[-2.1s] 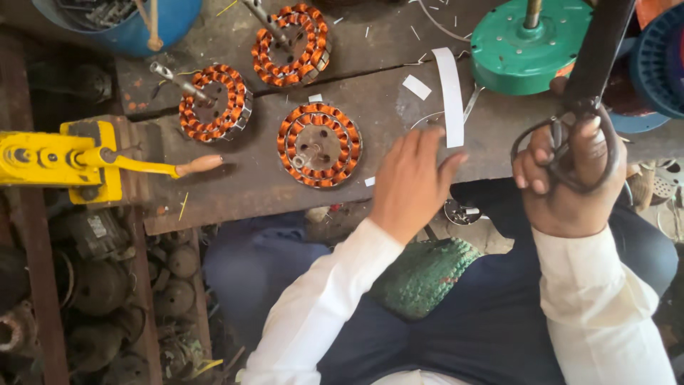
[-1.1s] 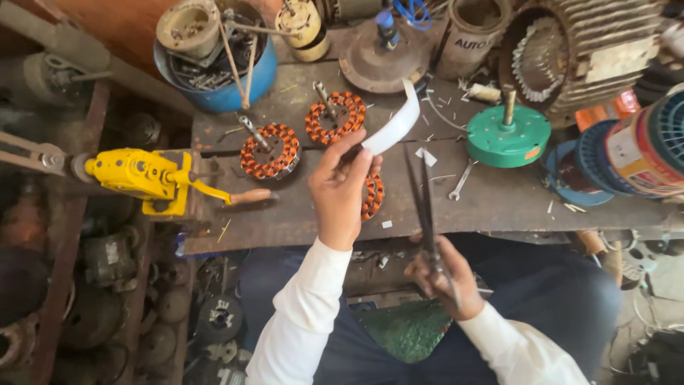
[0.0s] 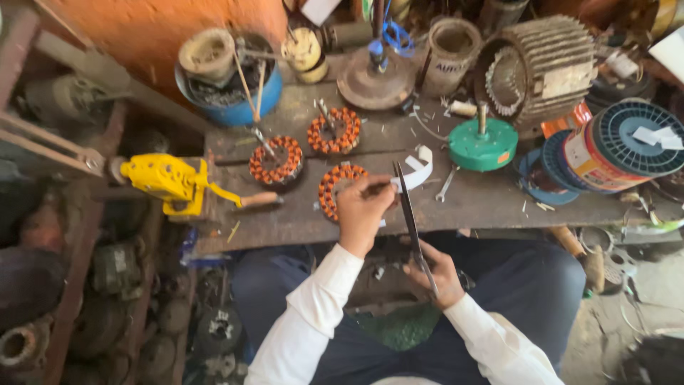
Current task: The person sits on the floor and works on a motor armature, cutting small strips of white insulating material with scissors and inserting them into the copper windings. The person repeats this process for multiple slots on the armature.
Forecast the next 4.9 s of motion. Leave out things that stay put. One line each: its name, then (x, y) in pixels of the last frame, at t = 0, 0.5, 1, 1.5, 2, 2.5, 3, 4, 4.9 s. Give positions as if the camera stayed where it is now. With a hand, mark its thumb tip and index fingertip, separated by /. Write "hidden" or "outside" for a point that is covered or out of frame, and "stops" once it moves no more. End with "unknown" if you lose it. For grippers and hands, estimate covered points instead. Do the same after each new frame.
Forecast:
large metal scissors: (415, 237) (420, 239) (415, 246) (414, 246) (431, 185) (396, 140) stops
small white insulation piece: hidden hidden (401, 191) (399, 197) (340, 216) (377, 173) (371, 144) stops
left hand: (393, 188)/(393, 181) (396, 192)/(397, 184) (396, 194)/(395, 186) (395, 199)/(393, 191) (343, 218)/(344, 206) (368, 173)/(365, 170) (366, 143)/(367, 138) (359, 140)/(354, 136) (364, 146)/(361, 144)
right hand: (405, 271)/(404, 240) (412, 277)/(413, 244) (407, 282)/(405, 247) (407, 282)/(404, 252) (436, 208)/(449, 189) (380, 180)/(379, 162) (377, 147)/(379, 139) (376, 143)/(373, 141) (373, 151)/(376, 144)

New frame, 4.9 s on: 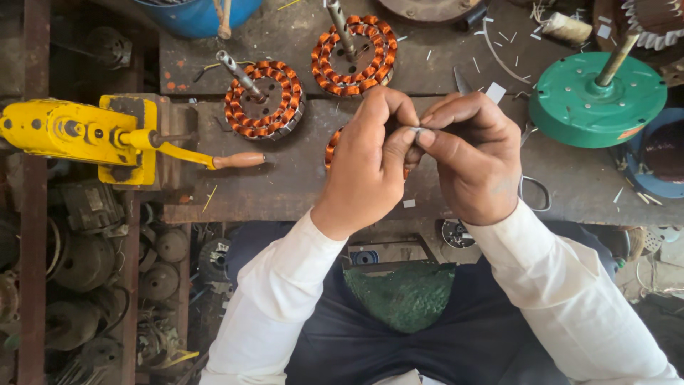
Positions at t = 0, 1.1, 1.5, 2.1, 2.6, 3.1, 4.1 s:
small white insulation piece: (418, 129) (420, 125) (415, 124) (492, 91) (453, 144) (439, 194) (442, 189)
copper-wound motor armature: (347, 152) (347, 152) (347, 152) (370, 167) (383, 177) (407, 187) (423, 179)
left hand: (411, 127)/(406, 123) (406, 124)/(412, 111) (408, 119)/(410, 116) (369, 126)/(359, 108) (379, 173)/(369, 137) (415, 201)/(407, 165) (411, 196)/(427, 187)
right hand: (426, 138)/(436, 126) (426, 134)/(425, 126) (426, 128)/(434, 118) (487, 100)/(494, 88) (462, 148)/(471, 142) (447, 202)/(451, 195) (446, 193)/(451, 192)

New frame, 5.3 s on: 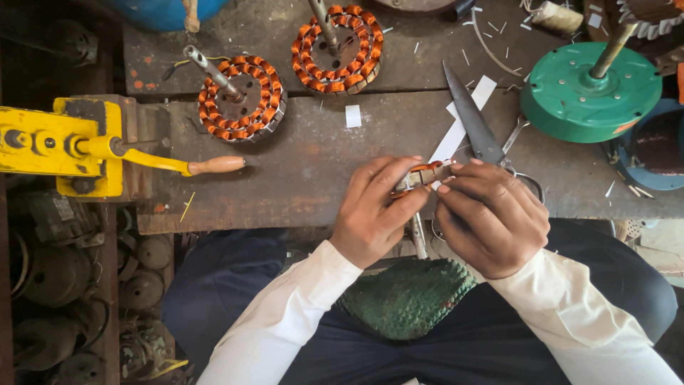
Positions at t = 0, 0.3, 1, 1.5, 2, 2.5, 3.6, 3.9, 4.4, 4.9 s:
small white insulation piece: (436, 185) (437, 186) (432, 182) (425, 170) (423, 172) (424, 176) (431, 152) (429, 146) (407, 158) hidden
copper-wound motor armature: (420, 178) (424, 178) (424, 174) (413, 167) (415, 166) (416, 170) (415, 169) (409, 163) stops
left hand: (410, 200)/(421, 186) (422, 205)/(426, 190) (416, 194)/(421, 184) (422, 179)/(407, 171) (420, 180)/(404, 178) (423, 182)/(405, 181) (424, 172)/(414, 149) (414, 166)/(397, 141) (405, 169)/(393, 141) (393, 153)/(395, 140)
right hand: (442, 195)/(446, 189) (441, 200)/(444, 189) (457, 194)/(441, 180) (432, 184)/(440, 155) (429, 181)/(437, 168) (429, 182)/(440, 170) (435, 168)/(446, 152) (427, 164)/(445, 153) (437, 159)/(447, 122) (411, 174)/(432, 138)

